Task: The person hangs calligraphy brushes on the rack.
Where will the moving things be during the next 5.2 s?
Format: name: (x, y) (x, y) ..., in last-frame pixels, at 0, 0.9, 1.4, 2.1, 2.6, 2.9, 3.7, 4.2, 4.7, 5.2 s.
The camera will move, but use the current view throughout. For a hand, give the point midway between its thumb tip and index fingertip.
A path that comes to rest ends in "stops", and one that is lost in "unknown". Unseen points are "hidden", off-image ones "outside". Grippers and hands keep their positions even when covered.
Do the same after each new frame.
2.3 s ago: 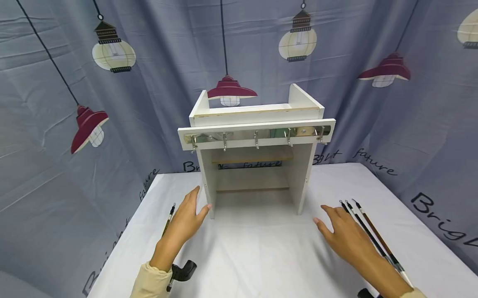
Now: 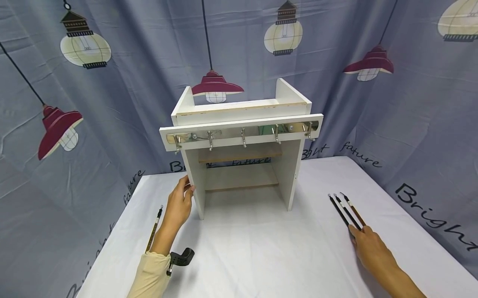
all-black calligraphy brush: (347, 223) (348, 224) (348, 207) (347, 192) (335, 190) (334, 192) (332, 191) (328, 190) (321, 189) (314, 186)
right hand: (360, 233) (360, 234) (359, 220) (359, 209) (349, 213) (348, 213) (346, 210) (341, 208) (331, 206) (322, 202)

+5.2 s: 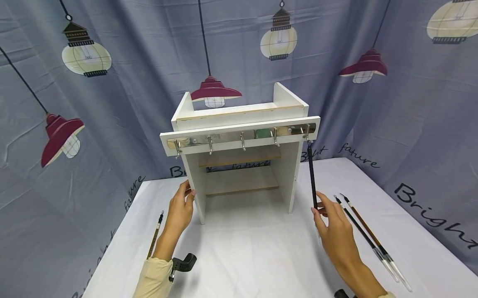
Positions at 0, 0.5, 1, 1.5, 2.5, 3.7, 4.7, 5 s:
all-black calligraphy brush: (314, 187) (308, 184) (305, 181) stops
right hand: (321, 203) (314, 197) (309, 195) (308, 195) (349, 209) (364, 228) (365, 230) (366, 231)

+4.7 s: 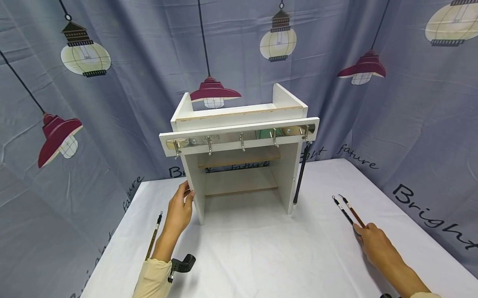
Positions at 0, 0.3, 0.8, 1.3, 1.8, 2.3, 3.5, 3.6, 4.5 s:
black calligraphy brush with white band: (356, 228) (357, 228) (355, 225) (353, 214) (349, 203) (351, 192) (304, 191) (304, 191) (299, 190)
right hand: (364, 231) (365, 232) (364, 230) (362, 220) (357, 210) (358, 201) (317, 204) (316, 203) (312, 207)

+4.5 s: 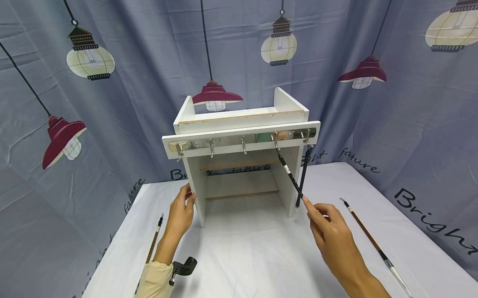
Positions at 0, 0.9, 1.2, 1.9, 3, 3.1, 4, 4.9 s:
black calligraphy brush with white band: (300, 193) (286, 192) (283, 191) (278, 188) stops
right hand: (313, 210) (295, 208) (291, 206) (283, 198) (299, 204) (308, 206) (371, 220) (371, 232)

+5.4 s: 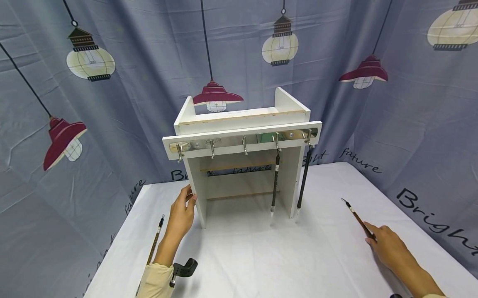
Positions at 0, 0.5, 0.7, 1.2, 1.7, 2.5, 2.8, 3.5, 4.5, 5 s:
reddish-brown calligraphy brush: (369, 233) (368, 232) (368, 232) (368, 232) (369, 231) (369, 226) (367, 214) (360, 196) (283, 192) (277, 193)
right hand: (374, 232) (374, 233) (374, 233) (375, 233) (375, 234) (375, 228) (374, 219) (368, 206) (299, 207) (294, 207)

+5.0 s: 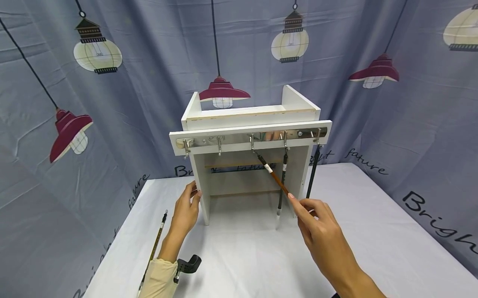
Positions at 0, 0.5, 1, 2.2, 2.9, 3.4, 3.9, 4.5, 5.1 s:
reddish-brown calligraphy brush: (288, 193) (286, 193) (283, 194) (279, 193) (276, 194) (268, 194) (258, 190) stops
right hand: (301, 208) (300, 208) (297, 209) (292, 204) (288, 209) (277, 209) (264, 203) (257, 200) (258, 198)

